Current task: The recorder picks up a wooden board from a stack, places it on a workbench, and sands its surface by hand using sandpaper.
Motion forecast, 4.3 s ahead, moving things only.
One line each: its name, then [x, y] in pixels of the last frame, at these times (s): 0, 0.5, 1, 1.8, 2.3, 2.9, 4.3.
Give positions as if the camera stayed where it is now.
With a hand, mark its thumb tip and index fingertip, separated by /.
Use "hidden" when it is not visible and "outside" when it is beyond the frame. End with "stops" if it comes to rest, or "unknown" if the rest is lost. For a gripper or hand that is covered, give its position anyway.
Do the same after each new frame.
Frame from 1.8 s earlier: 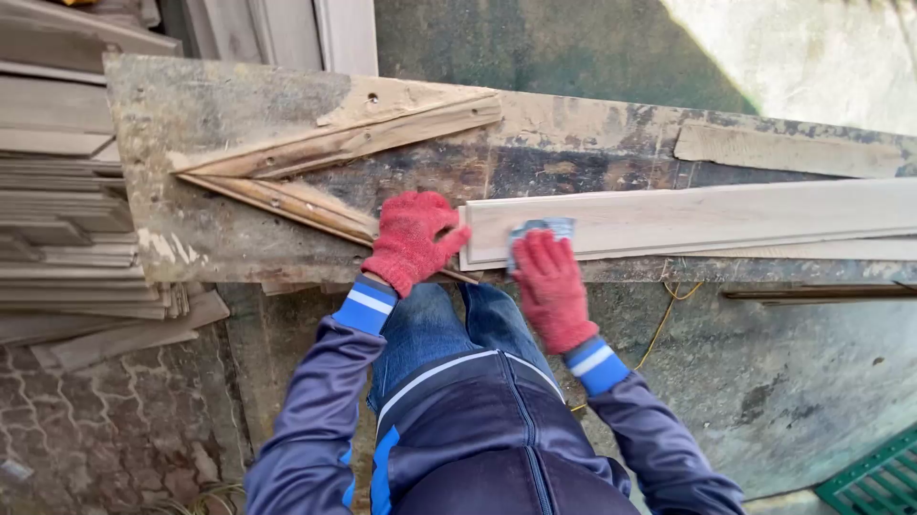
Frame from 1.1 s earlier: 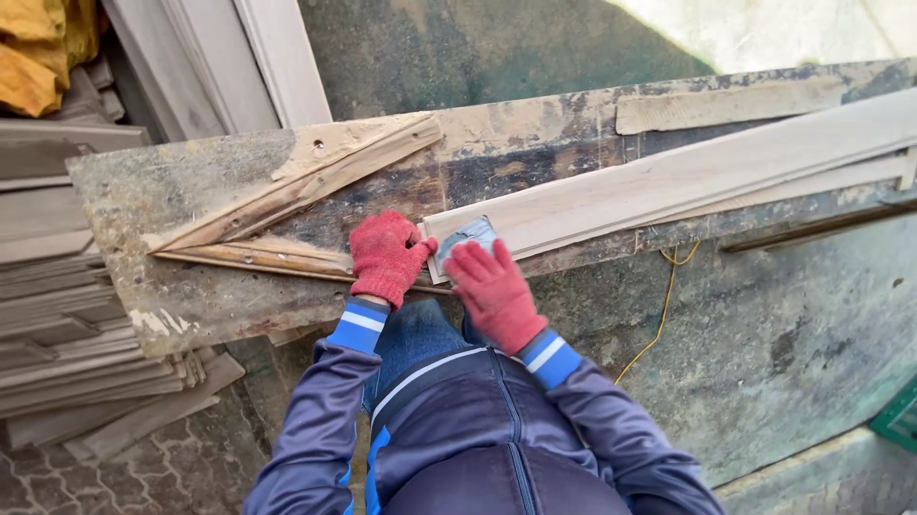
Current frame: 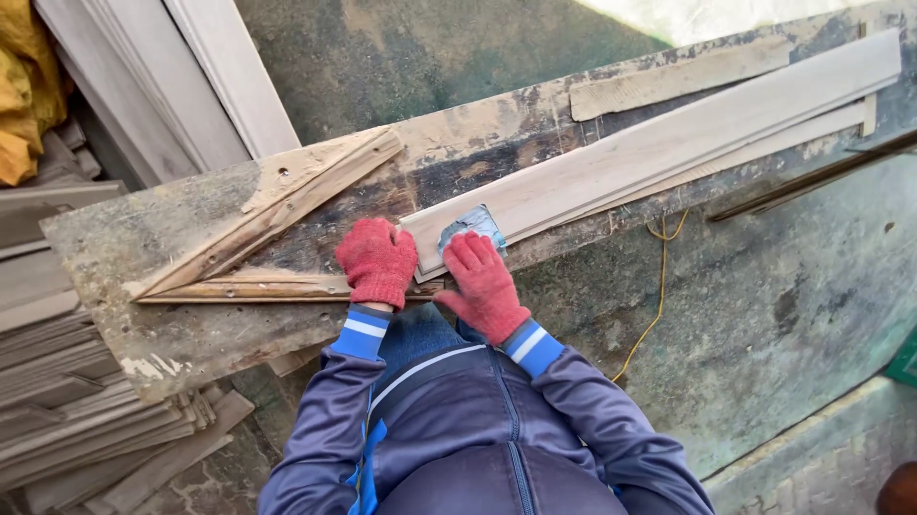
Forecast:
long pale wooden board: [659, 154] [672, 144] [676, 143] [702, 150] [736, 129] [689, 128] [665, 137]
blue-grey sandpaper piece: [471, 235] [474, 240] [465, 239] [534, 237] [632, 160] [596, 172] [586, 187]
left hand: [405, 235]/[394, 243] [411, 232]/[391, 236] [405, 228]/[396, 222] [512, 252]/[504, 247] [473, 207]/[444, 180] [440, 219]/[410, 189] [432, 227]/[412, 193]
right hand: [435, 303]/[441, 249] [437, 276]/[432, 263] [442, 278]/[447, 273] [559, 258]/[570, 212] [633, 178]/[627, 139] [573, 202]/[570, 173] [569, 218]/[555, 195]

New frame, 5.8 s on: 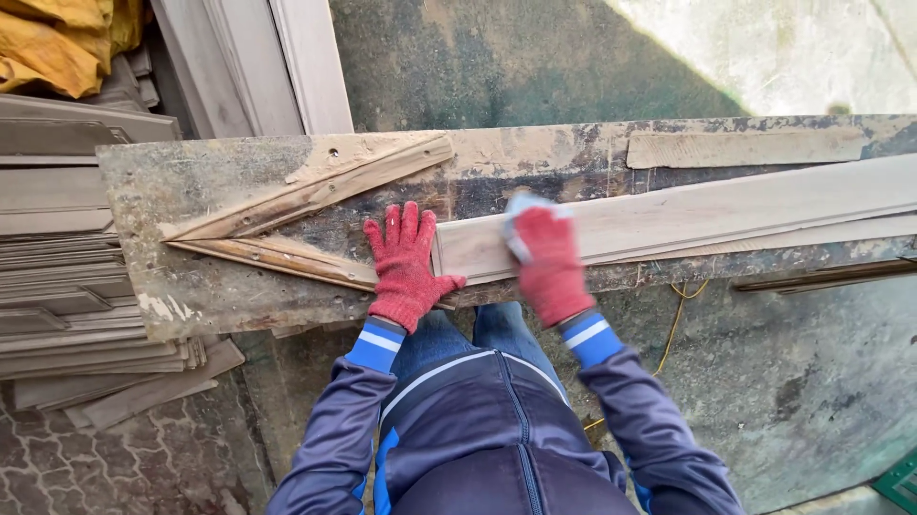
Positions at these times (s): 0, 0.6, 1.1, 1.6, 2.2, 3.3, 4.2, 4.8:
long pale wooden board: [702, 215] [701, 223] [704, 223] [712, 235] [684, 256] [682, 248] [677, 239] [674, 240]
blue-grey sandpaper piece: [530, 219] [484, 217] [561, 227] [538, 243] [499, 262] [394, 257] [438, 276] [440, 271]
left hand: [461, 286]/[430, 217] [454, 283]/[435, 215] [453, 264]/[428, 216] [440, 244]/[448, 220] [450, 253]/[437, 231] [400, 257]/[391, 248] [445, 281]/[431, 279] [446, 279]/[433, 276]
right hand: [509, 254]/[508, 222] [473, 260]/[461, 219] [553, 270]/[545, 223] [522, 268]/[530, 222] [501, 261]/[505, 253] [454, 235]/[484, 238] [457, 243]/[475, 238] [457, 241]/[476, 238]

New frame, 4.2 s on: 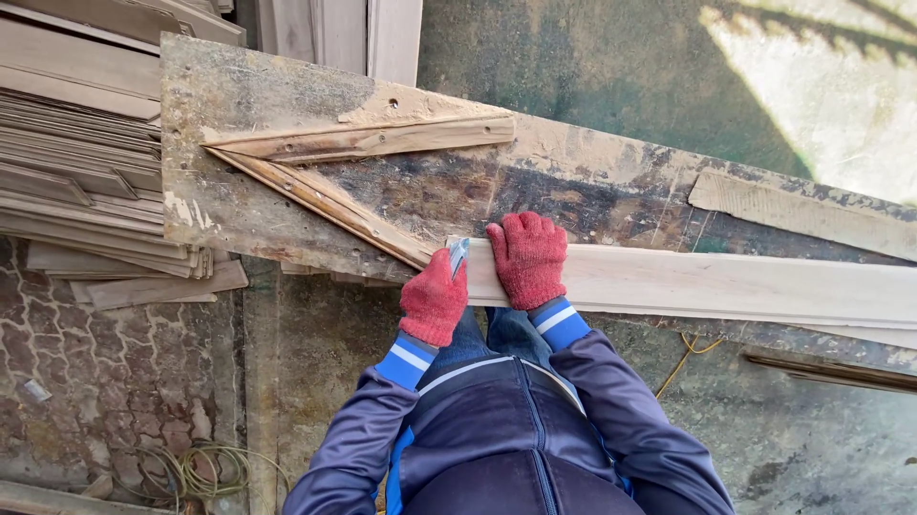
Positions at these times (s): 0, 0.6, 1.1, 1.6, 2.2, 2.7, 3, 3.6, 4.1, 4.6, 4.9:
long pale wooden board: [724, 286] [722, 285] [720, 283] [713, 284] [713, 283] [715, 283] [714, 285] [710, 284] [725, 303] [745, 307] [745, 307]
blue-grey sandpaper piece: [457, 255] [460, 250] [460, 255] [463, 250] [460, 254] [465, 252] [463, 246] [467, 241] [452, 258] [556, 305] [535, 310]
left hand: [462, 261]/[449, 255] [464, 260]/[452, 253] [466, 263]/[453, 256] [466, 255]/[453, 249] [465, 264]/[455, 255] [467, 261]/[457, 252] [465, 256]/[454, 246] [467, 253]/[458, 243] [452, 259]/[445, 243] [548, 343]/[555, 283] [508, 286]/[512, 268]
right hand: [486, 227]/[506, 226] [488, 224]/[507, 227] [487, 224]/[507, 228] [488, 222]/[508, 227] [487, 221]/[507, 226] [487, 220]/[507, 226] [487, 220]/[507, 228] [487, 218]/[506, 226] [496, 233]/[509, 225] [550, 302]/[550, 276] [549, 318]/[540, 311]

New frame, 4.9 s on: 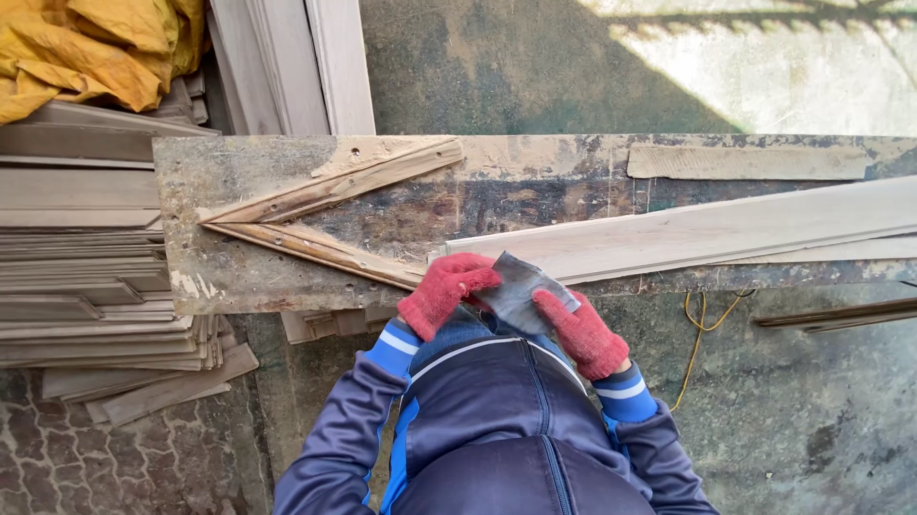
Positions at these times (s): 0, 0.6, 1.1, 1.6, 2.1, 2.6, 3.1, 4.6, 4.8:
long pale wooden board: [696, 235] [726, 227] [753, 218] [749, 227] [721, 251] [724, 239] [722, 241] [740, 236] [721, 232]
blue-grey sandpaper piece: [523, 292] [685, 244] [491, 264] [492, 259] [455, 270] [541, 251] [457, 255] [487, 275] [624, 254]
left hand: [494, 277]/[494, 261] [477, 270]/[444, 248] [469, 222]/[472, 216] [457, 242]/[464, 242] [409, 257]/[440, 256] [427, 261]/[429, 252] [418, 249]/[440, 243] [456, 244]/[458, 225] [422, 240]/[428, 218]
right hand: [535, 294]/[528, 292] [681, 247]/[714, 225] [488, 306]/[484, 255] [478, 287]/[496, 238] [436, 299]/[444, 256] [510, 264]/[532, 223] [434, 286]/[449, 232] [475, 318]/[489, 263] [584, 284]/[606, 245]

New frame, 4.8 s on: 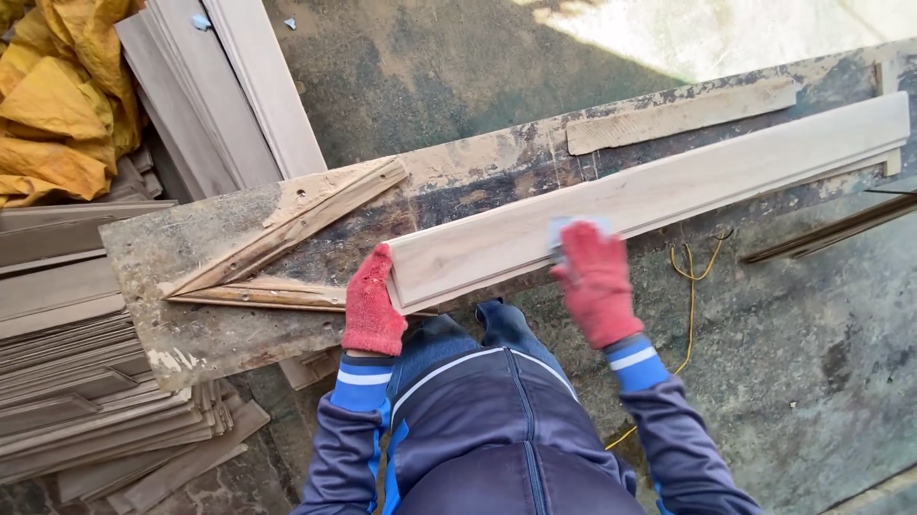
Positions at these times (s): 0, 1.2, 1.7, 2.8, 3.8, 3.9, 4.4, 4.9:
long pale wooden board: [653, 195] [638, 202] [597, 210] [576, 209] [580, 218] [580, 214] [582, 217] [577, 223]
blue-grey sandpaper piece: [576, 235] [584, 206] [614, 212] [514, 221] [550, 211] [456, 247] [477, 234] [516, 232]
left hand: [383, 266]/[384, 243] [363, 260]/[347, 265] [315, 300]/[306, 297] [381, 261]/[364, 264] [369, 263]/[353, 251] stops
right hand: [545, 272]/[558, 229] [549, 239]/[569, 202] [589, 236]/[609, 200] [490, 250]/[496, 216] [523, 241]/[532, 212] [448, 287]/[445, 250] [470, 266]/[465, 244] [483, 260]/[492, 237]

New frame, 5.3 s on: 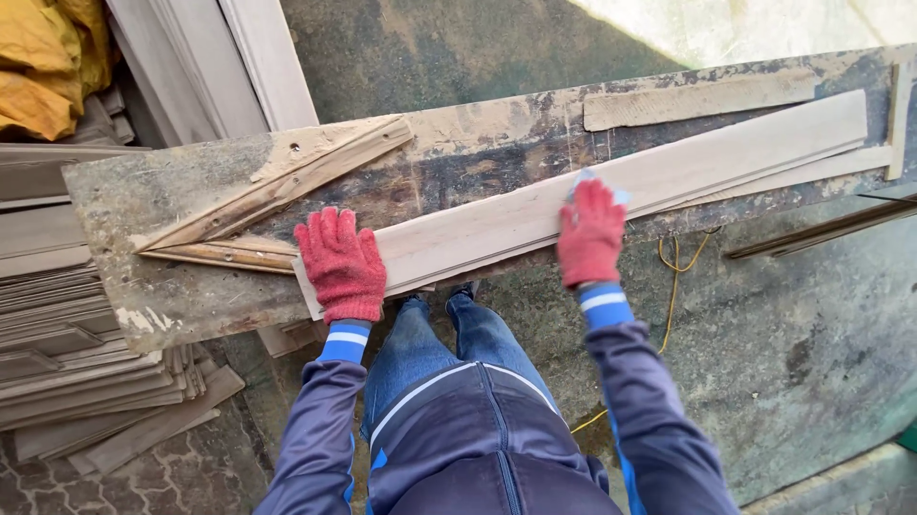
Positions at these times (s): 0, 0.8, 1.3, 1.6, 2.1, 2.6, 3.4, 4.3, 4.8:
blue-grey sandpaper piece: [595, 190] [495, 240] [543, 230] [499, 244] [558, 225] [554, 224] [407, 252] [567, 186] [534, 199]
left hand: [368, 230]/[348, 213] [368, 230]/[349, 212] [368, 230]/[350, 212] [368, 230]/[349, 213] [368, 231]/[349, 213] [366, 229]/[348, 212] [355, 246]/[322, 217] [345, 247]/[315, 216] [345, 246]/[317, 215]
right hand: [568, 223]/[573, 193] [473, 274]/[476, 243] [512, 252]/[518, 222] [485, 268]/[488, 236] [522, 248]/[530, 220] [525, 242]/[540, 222] [398, 289]/[391, 252] [536, 207]/[550, 177] [499, 227]/[506, 196]

